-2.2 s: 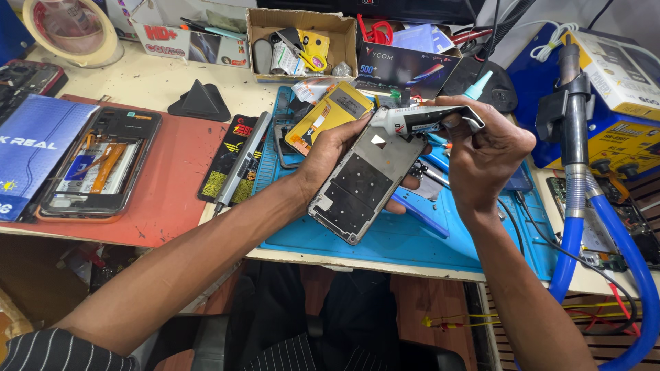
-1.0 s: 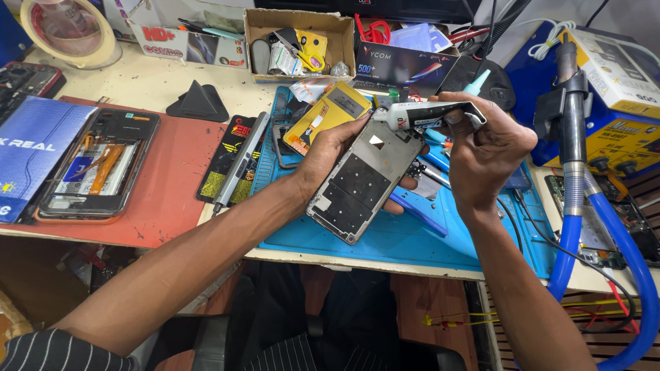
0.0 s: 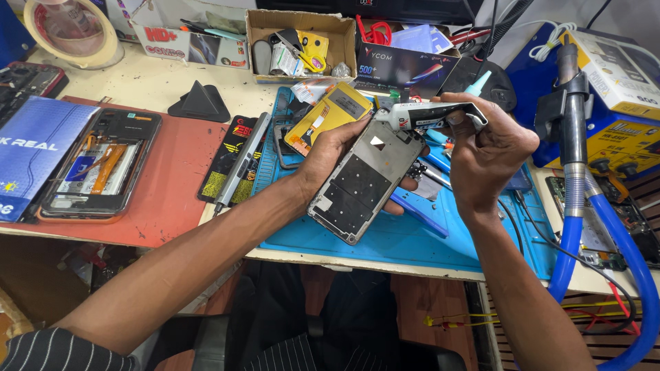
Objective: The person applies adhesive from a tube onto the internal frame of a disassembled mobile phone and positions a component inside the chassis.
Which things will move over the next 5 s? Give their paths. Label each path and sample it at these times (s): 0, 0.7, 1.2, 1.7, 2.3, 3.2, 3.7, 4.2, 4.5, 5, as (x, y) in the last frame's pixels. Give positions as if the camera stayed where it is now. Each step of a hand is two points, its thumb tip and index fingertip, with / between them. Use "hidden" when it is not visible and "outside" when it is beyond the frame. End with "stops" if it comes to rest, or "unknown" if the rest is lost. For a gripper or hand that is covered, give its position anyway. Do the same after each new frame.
grey and black phone frame: (364, 177) (364, 178) (365, 178) (365, 179) (366, 178) (366, 177) (366, 178) (359, 178) (362, 164) (367, 170)
black and white adhesive tube: (429, 114) (433, 112) (436, 110) (434, 112) (436, 110) (437, 108) (436, 109) (431, 104) (421, 104) (393, 116)
left hand: (363, 114)/(410, 129) (363, 116)/(409, 129) (364, 116)/(410, 128) (365, 116)/(412, 129) (364, 115)/(411, 130) (363, 112)/(410, 129) (362, 113)/(408, 129) (330, 102)/(375, 116) (321, 92)/(360, 86) (314, 97)/(364, 96)
right hand: (452, 105)/(449, 98) (455, 103)/(453, 92) (462, 103)/(456, 92) (458, 101)/(455, 90) (461, 101)/(459, 87) (460, 100)/(460, 86) (460, 102)/(458, 88) (454, 96)/(443, 90) (443, 99)/(431, 88) (414, 109)/(402, 97)

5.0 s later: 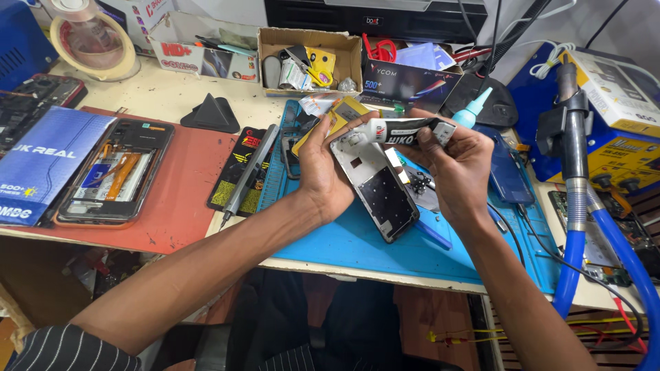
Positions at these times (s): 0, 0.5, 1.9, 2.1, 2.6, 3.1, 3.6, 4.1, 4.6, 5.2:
black and white adhesive tube: (400, 132) (385, 142) (387, 139) (386, 140) (387, 140) (388, 139) (390, 138) (394, 137) (396, 136) (399, 134)
right hand: (421, 126)/(410, 114) (403, 136)/(394, 126) (405, 138)/(398, 124) (405, 138)/(398, 124) (406, 138)/(399, 124) (408, 136)/(400, 123) (410, 134)/(404, 121) (411, 132)/(406, 120) (414, 131)/(407, 118) (419, 131)/(413, 113)

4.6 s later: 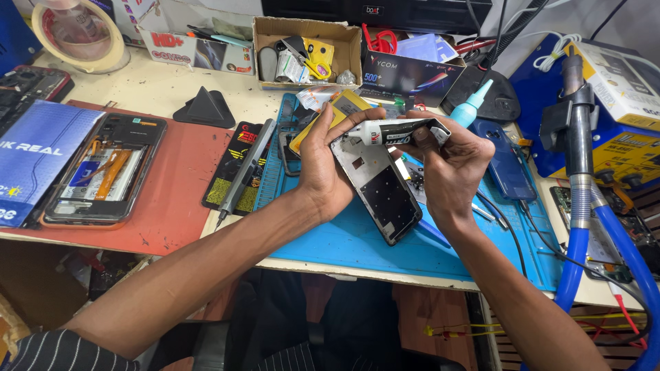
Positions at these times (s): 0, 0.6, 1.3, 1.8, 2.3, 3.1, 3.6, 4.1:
black and white adhesive tube: (397, 132) (399, 130) (402, 127) (404, 128) (404, 126) (408, 125) stops
right hand: (415, 127)/(409, 114) (420, 126)/(415, 108) (422, 128)/(415, 108) (424, 129)/(416, 107) (424, 122)/(417, 107) (427, 121)/(420, 106) stops

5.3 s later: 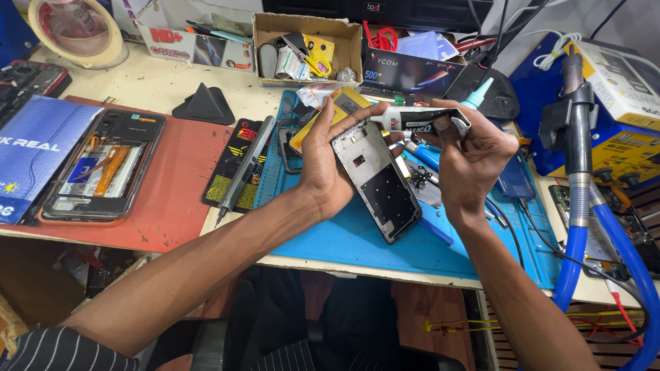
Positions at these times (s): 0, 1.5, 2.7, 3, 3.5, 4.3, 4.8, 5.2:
grey and black phone frame: (376, 181) (375, 181) (368, 174) (367, 155) (401, 167) (381, 194) (365, 174) (366, 169)
black and white adhesive tube: (419, 120) (423, 119) (447, 109) (433, 109) (460, 96) (443, 107) (423, 117) (390, 165)
left hand: (322, 97)/(384, 107) (320, 96)/(386, 108) (316, 97)/(377, 113) (304, 92)/(355, 97) (339, 129)/(391, 119) (380, 144)/(418, 156) (365, 119)/(403, 131) (359, 120)/(394, 130)
right hand: (437, 114)/(433, 102) (443, 113)/(438, 101) (466, 105)/(456, 96) (456, 111)/(440, 98) (483, 103)/(469, 88) (465, 106)/(448, 95) (442, 117)/(427, 104) (405, 160)/(396, 143)

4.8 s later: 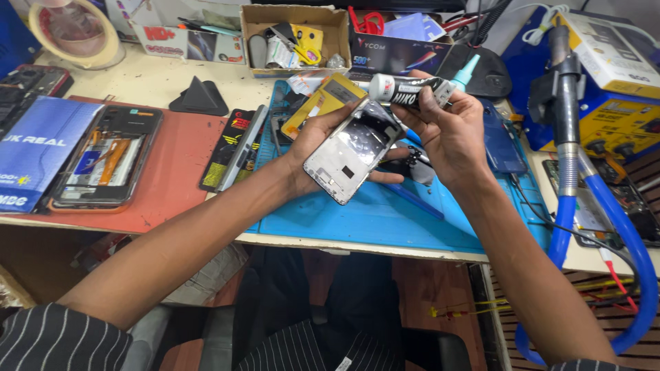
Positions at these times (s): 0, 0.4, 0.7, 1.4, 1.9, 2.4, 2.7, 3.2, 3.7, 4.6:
black and white adhesive tube: (406, 92) (375, 140) (366, 147) (364, 150) (365, 147) (366, 147) (367, 146) (369, 145) (368, 145) (372, 142)
left hand: (350, 96)/(388, 107) (345, 99)/(381, 107) (346, 100)/(382, 106) (347, 98)/(384, 103) (346, 97)/(382, 105) (346, 98)/(381, 103) (346, 98)/(381, 103) (345, 98)/(375, 91) (345, 99)/(378, 95) (346, 99)/(376, 89)
right hand: (424, 90)/(411, 79) (389, 133)/(381, 118) (385, 150)/(374, 127) (384, 150)/(372, 129) (387, 150)/(375, 127) (391, 149)/(375, 127) (392, 148)/(377, 126) (391, 144)/(379, 125) (392, 145)/(380, 125) (395, 140)/(382, 121)

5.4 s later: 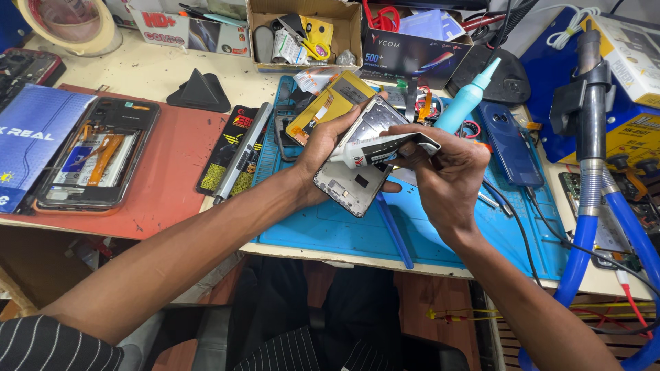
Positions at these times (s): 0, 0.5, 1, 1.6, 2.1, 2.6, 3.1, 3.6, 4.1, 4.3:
black and white adhesive tube: (383, 149) (385, 147) (387, 145) (388, 144) (392, 142) (391, 143) (395, 140) (396, 139) (401, 134) (400, 134)
left hand: (354, 102)/(386, 92) (354, 103)/(387, 94) (356, 102)/(390, 100) (352, 103)/(388, 93) (357, 102)/(400, 112) (358, 101)/(399, 112) (357, 103)/(399, 111) (357, 104)/(397, 106) (358, 103)/(402, 113) (359, 103)/(404, 117)
right hand: (405, 146)/(393, 128) (411, 146)/(397, 126) (413, 146)/(399, 124) (413, 142)/(402, 123) (417, 142)/(406, 121) (413, 139)/(406, 121) (415, 134)/(408, 118) (419, 135)/(410, 118) (425, 136)/(416, 114) (424, 135)/(415, 116)

